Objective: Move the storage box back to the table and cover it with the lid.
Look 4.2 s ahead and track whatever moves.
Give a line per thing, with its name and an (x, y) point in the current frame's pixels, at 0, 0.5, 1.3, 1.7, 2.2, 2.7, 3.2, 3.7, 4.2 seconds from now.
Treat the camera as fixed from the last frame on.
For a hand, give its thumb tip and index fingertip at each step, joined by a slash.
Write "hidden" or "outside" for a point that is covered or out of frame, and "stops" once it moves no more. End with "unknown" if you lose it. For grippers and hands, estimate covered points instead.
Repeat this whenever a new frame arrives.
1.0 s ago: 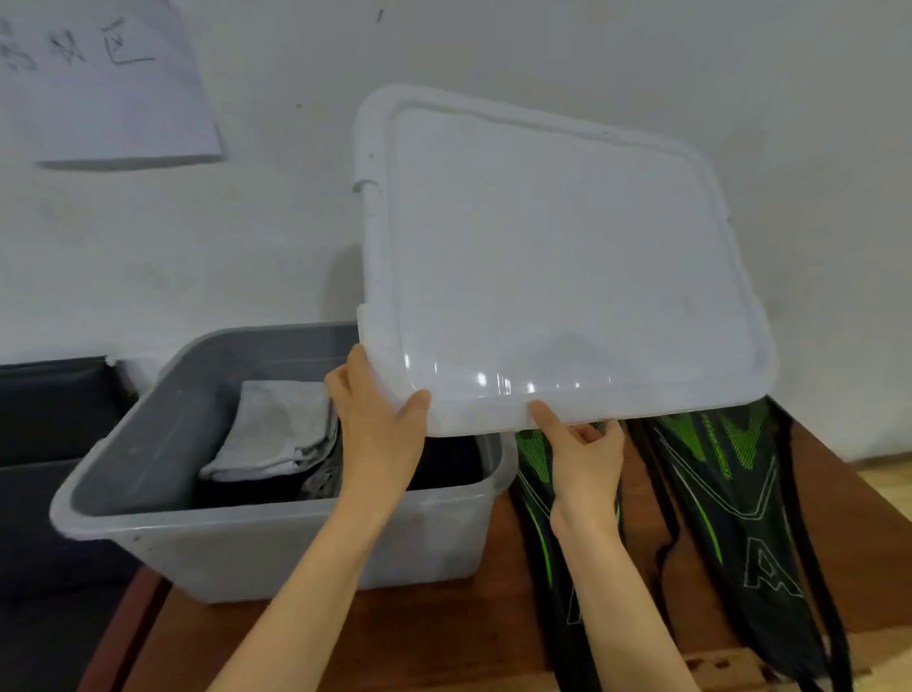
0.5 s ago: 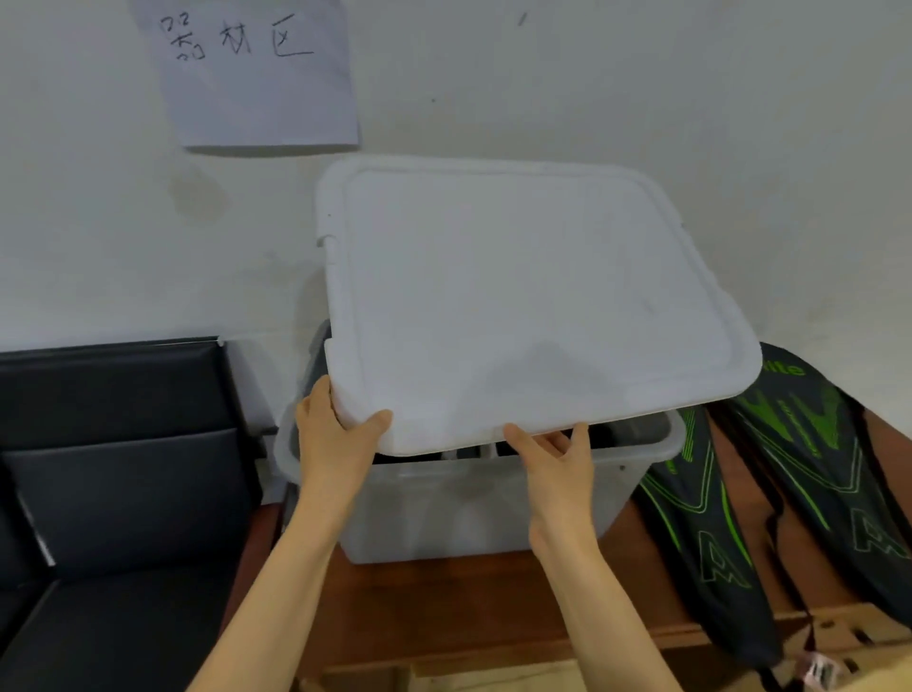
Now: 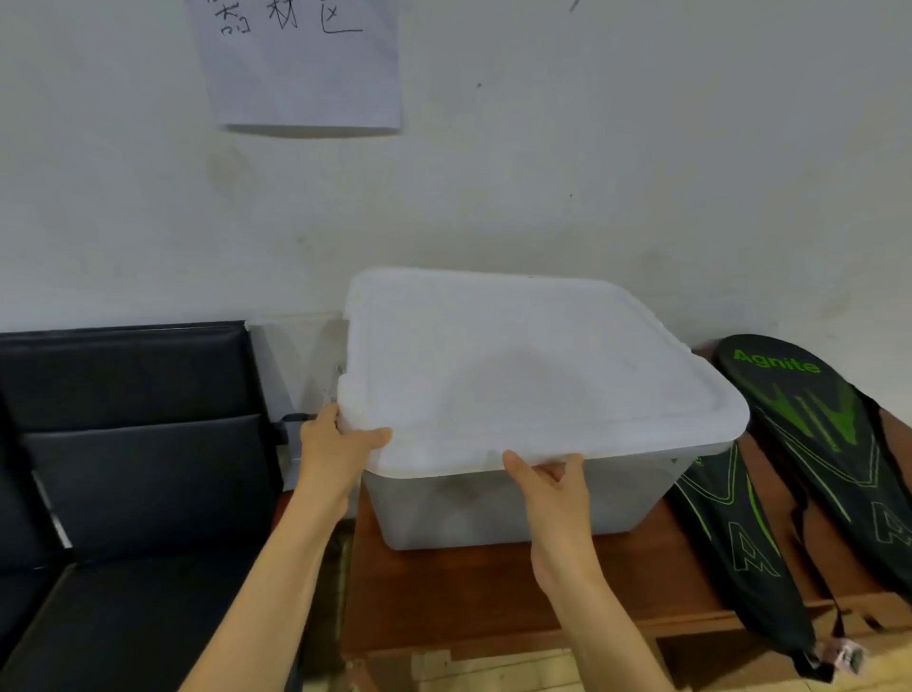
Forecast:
white plastic box lid: (527, 365) (523, 377) (520, 376) (510, 381) (531, 375) stops
left hand: (388, 433)/(357, 407) (372, 437)/(330, 414) (388, 431)/(345, 403) (539, 422)/(528, 398) (682, 405)/(648, 374) (685, 401)/(649, 368) (638, 375)/(630, 363) (423, 375)/(410, 345) (377, 378)/(320, 377)
right hand: (502, 452)/(540, 449) (497, 461)/(523, 413) (516, 454)/(539, 429) (606, 412)/(615, 405) (676, 365)/(708, 364) (678, 362)/(683, 355) (686, 363)/(681, 362) (469, 400)/(464, 364) (379, 403)/(385, 372)

